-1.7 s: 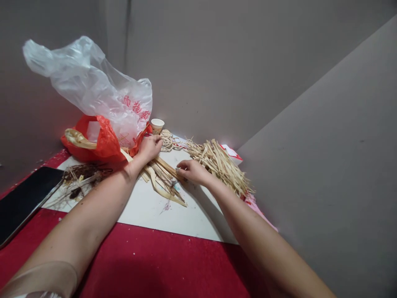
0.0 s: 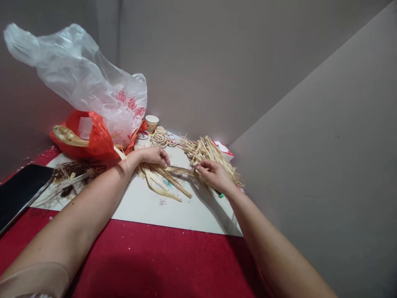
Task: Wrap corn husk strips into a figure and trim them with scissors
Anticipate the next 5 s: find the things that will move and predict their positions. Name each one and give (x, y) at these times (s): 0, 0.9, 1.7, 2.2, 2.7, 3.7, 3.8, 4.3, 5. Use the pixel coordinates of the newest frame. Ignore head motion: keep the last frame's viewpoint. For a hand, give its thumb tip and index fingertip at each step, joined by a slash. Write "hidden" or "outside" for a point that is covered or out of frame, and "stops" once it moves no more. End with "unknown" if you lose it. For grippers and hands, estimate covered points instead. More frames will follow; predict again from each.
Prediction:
narrow corn husk: (177, 171) (184, 170) (175, 164) (175, 166) (174, 168) (173, 164) (173, 164) (173, 164) (181, 166)
left hand: (166, 169)/(168, 166) (169, 161)/(169, 158) (160, 160)/(165, 160) unknown
right hand: (196, 168)/(196, 170) (204, 187)/(206, 189) unknown

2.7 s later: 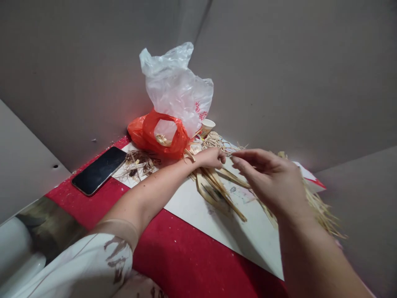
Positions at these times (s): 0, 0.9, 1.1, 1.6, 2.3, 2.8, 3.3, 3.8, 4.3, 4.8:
narrow corn husk: (231, 176) (232, 172) (231, 171) (231, 172) (242, 176) (233, 178) stops
left hand: (215, 163)/(215, 167) (243, 165)/(235, 162) (240, 166)/(234, 163) (241, 163)/(236, 163) (238, 151)/(232, 151) (244, 168)/(237, 165) (238, 169)/(235, 167) (240, 169)/(235, 166) stops
right hand: (232, 158)/(229, 158) (239, 166)/(238, 169) (243, 165)/(240, 168) (245, 166)/(243, 167) (259, 167)/(255, 166) (244, 166)/(242, 168) (239, 169)/(235, 171) (239, 168)/(238, 172) (239, 169)/(240, 172) (238, 170)/(242, 175)

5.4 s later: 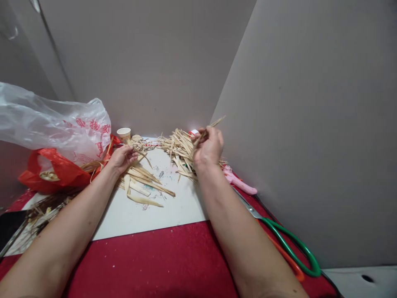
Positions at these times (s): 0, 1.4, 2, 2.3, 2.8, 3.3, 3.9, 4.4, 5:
pale corn husk: hidden (135, 160) (147, 162) (150, 160) (154, 156) (151, 160) (149, 167) stops
left hand: (135, 148)/(131, 149) (145, 150)/(143, 153) (151, 161)/(147, 159) (146, 159)/(143, 155) (160, 162)/(160, 152) (156, 157)/(151, 158) (153, 160)/(147, 162) stops

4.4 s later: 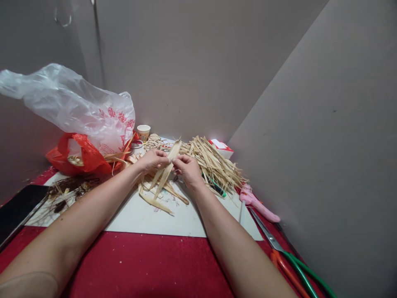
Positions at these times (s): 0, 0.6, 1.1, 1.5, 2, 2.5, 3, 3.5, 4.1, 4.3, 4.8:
pale corn husk: (167, 166) (167, 168) (166, 169) (154, 160) (157, 164) (162, 168) (170, 173) (171, 174) (214, 153) (360, 140) (201, 148)
thin corn husk strip: hidden hidden hidden (201, 157) (283, 145) hidden hidden hidden hidden hidden hidden
left hand: (172, 163)/(167, 163) (172, 161)/(167, 163) (171, 163)/(167, 163) (162, 147)/(158, 148) (164, 151)/(159, 151) (171, 156)/(164, 154) (173, 162)/(171, 160) (175, 161)/(170, 158) (157, 149)/(154, 149) (156, 148)/(154, 148) (166, 151)/(166, 147)
right hand: (171, 160)/(173, 162) (171, 161)/(173, 164) (171, 163)/(172, 164) (206, 155)/(210, 156) (272, 138)/(274, 143) (206, 141)/(207, 144) (173, 159)/(179, 163) (175, 160)/(181, 164) (215, 134)/(221, 143) (324, 113)/(334, 107) (195, 148)/(195, 153)

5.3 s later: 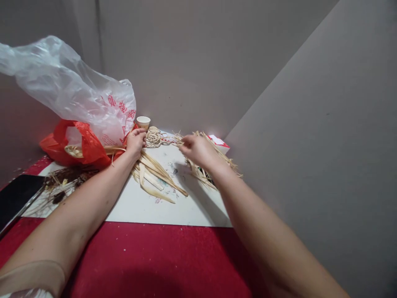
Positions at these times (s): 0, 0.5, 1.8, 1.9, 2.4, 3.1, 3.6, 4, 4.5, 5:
wide corn husk: (153, 164) (148, 161) (173, 164) (173, 164) (171, 163) (171, 167) (167, 174) (165, 178) (162, 176) (163, 173)
left hand: (146, 136)/(145, 131) (141, 128)/(141, 130) (177, 157)/(174, 157) (178, 157)/(174, 156) (178, 157)/(174, 153) (170, 145)/(165, 147) (174, 153)/(172, 148) (178, 149)/(173, 149) (174, 150)/(170, 147) (174, 154)/(172, 146)
right hand: (180, 151)/(181, 149) (159, 162)/(158, 164) (177, 151)/(178, 151) (177, 151)/(180, 152) (174, 148)/(177, 152) (176, 153)/(180, 154) (180, 150)/(179, 151) (176, 150)/(176, 152) (173, 153)/(174, 156) (171, 155)/(175, 158)

